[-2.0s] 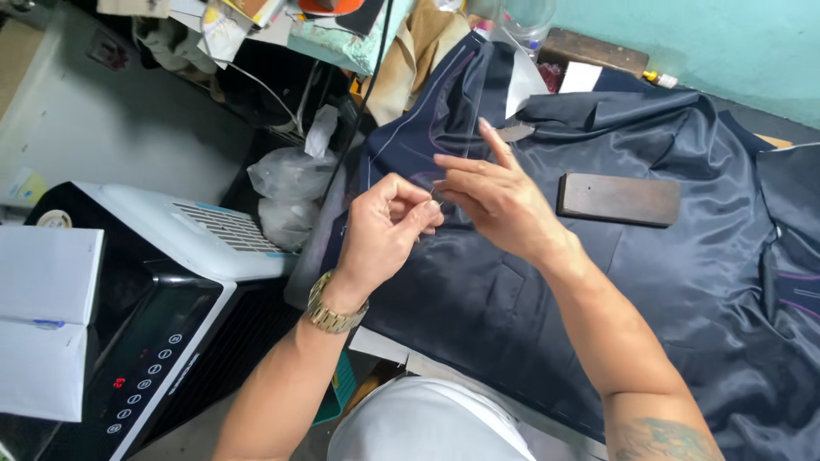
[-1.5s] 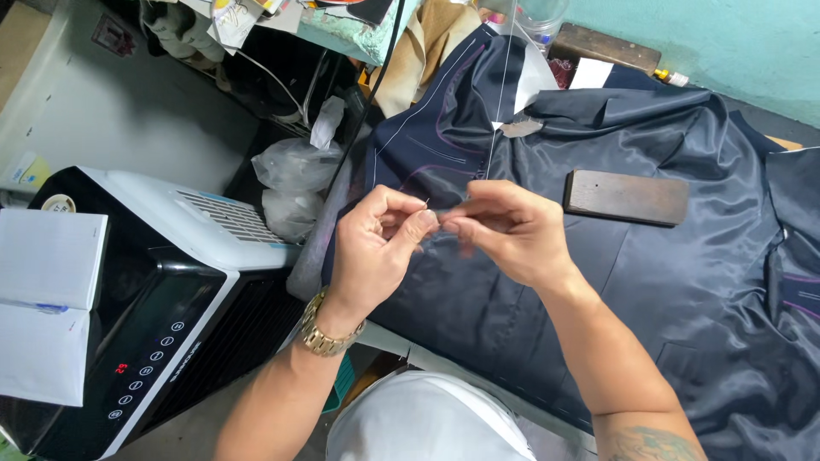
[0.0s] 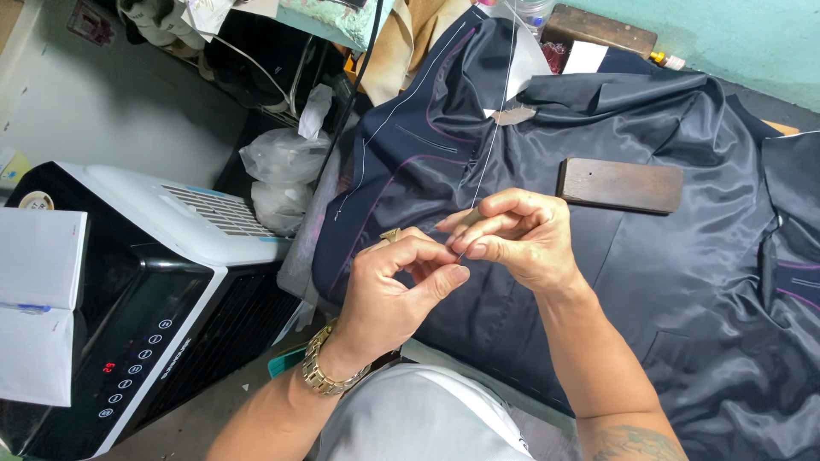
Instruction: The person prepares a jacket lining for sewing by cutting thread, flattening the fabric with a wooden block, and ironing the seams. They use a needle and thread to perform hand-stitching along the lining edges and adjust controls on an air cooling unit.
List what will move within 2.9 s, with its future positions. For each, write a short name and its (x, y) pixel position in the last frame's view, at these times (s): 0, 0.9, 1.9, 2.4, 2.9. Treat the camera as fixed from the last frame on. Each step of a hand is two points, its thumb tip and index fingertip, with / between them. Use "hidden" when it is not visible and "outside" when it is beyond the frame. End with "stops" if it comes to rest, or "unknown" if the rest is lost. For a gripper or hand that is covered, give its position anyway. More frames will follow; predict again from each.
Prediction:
sewing needle with white thread: (461, 254) (453, 239) (363, 167) (421, 192) (446, 211)
left hand: (464, 268)/(455, 264) (448, 241)/(446, 240) (346, 169)/(328, 179) (403, 189)/(389, 199) (437, 202)/(424, 220)
right hand: (467, 253)/(481, 212) (459, 254)/(476, 228) (760, 321)/(755, 323) unknown

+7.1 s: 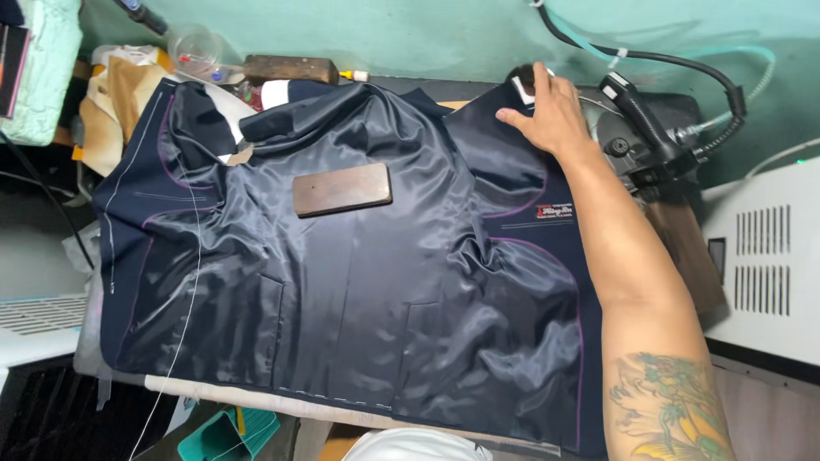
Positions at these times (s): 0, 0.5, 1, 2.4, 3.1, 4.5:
right hand: (500, 113)/(537, 65) (486, 129)/(516, 81) (503, 97)/(523, 82) outside outside outside

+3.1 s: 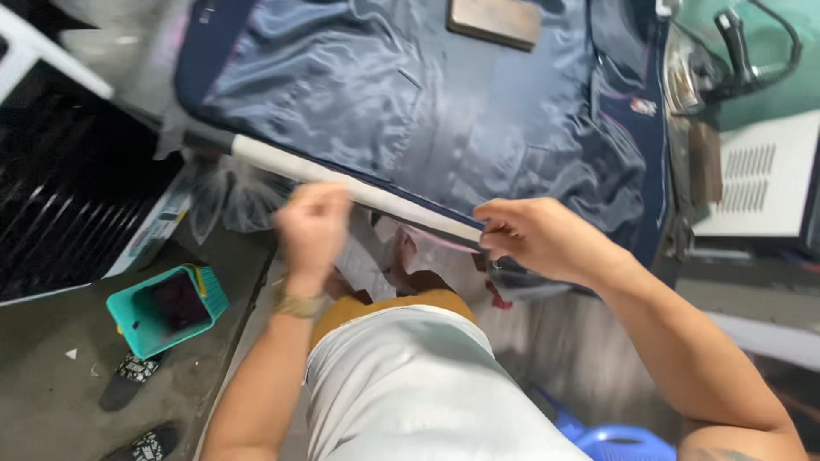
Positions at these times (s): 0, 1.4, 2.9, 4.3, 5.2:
sewing needle with white thread: (410, 215) (592, 197) (596, 201) (584, 173) (350, 103)
left hand: (344, 189)/(347, 197) (571, 171)/(562, 182) (585, 184)/(579, 193) (534, 114)/(542, 120) (75, 90)/(74, 95)
right hand: (488, 241)/(475, 226) (622, 234)/(634, 214) (587, 234)/(593, 233) (654, 232)/(665, 217) (570, 132)/(583, 109)

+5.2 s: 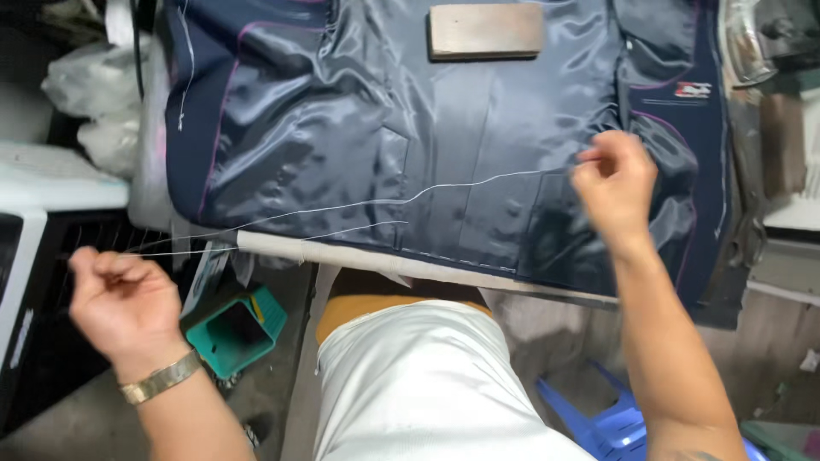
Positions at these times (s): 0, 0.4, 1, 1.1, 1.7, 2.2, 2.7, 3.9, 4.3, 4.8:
sewing needle with white thread: (320, 211) (381, 239) (447, 269) (453, 266) (459, 258) stops
navy jacket with satin lining: (461, 115) (461, 115) (480, 153) (480, 151) (479, 157) stops
right hand: (579, 175)/(591, 151) (512, 323)/(512, 335) (492, 267)/(491, 265) (476, 258)/(479, 262) (467, 254)/(476, 262) (467, 254)/(476, 262) (473, 254)/(480, 261) (473, 242)/(478, 249) (468, 260)/(474, 266) (466, 261)/(476, 266)

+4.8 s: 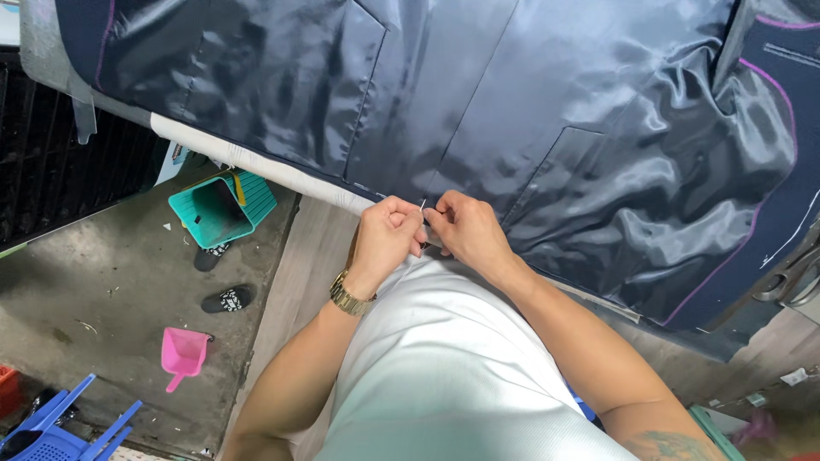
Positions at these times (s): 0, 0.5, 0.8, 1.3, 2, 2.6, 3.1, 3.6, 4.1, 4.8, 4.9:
sewing needle with white thread: (422, 206) (425, 208) (426, 209) (428, 206) (429, 209) (432, 199) (435, 195) (429, 202) (430, 194) (435, 199) (435, 200)
left hand: (418, 216)/(423, 214) (421, 222)/(425, 219) (421, 222)/(425, 219) (423, 210)/(428, 210) (421, 210)/(426, 212) (426, 203)/(430, 204) (426, 199)/(430, 200) (417, 212)/(420, 214) (416, 211)/(419, 204) (420, 207)/(421, 223) (419, 202)/(421, 223)
right hand: (428, 214)/(439, 223) (443, 202)/(447, 211) (448, 193)/(451, 202) (444, 186)/(450, 195) (448, 188)/(443, 179) (451, 193)/(443, 184) (450, 191)/(445, 181) (447, 191)/(450, 177) (440, 185)/(449, 168) (445, 180)/(460, 161) (444, 180)/(460, 161)

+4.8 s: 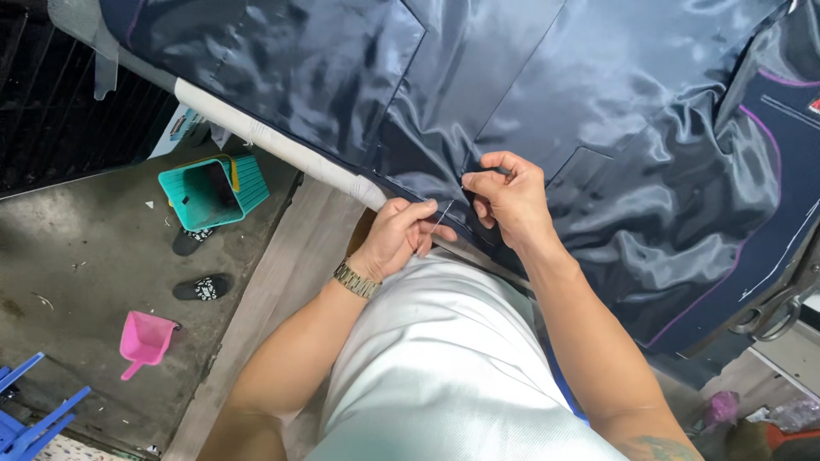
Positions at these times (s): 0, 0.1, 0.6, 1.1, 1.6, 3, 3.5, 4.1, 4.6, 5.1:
sewing needle with white thread: (454, 199) (453, 199) (455, 195) (451, 196) (459, 171) (181, 169) (283, 202) (390, 185) (405, 194) (436, 194)
left hand: (435, 206)/(434, 221) (435, 201)/(435, 221) (438, 209)/(431, 219) (434, 205)/(430, 219) (458, 185)/(456, 171) outside (210, 180)/(223, 177) (365, 164)/(367, 156) (373, 181)/(385, 170) (432, 200)/(429, 205)
right hand: (466, 181)/(482, 165) (465, 181)/(482, 165) (465, 182)/(481, 168) (462, 181)/(478, 167) (465, 167)/(476, 157) (447, 225)/(439, 228) (446, 231)/(443, 229) (467, 248)/(462, 240) (474, 225)/(471, 217) (466, 187)/(467, 183)

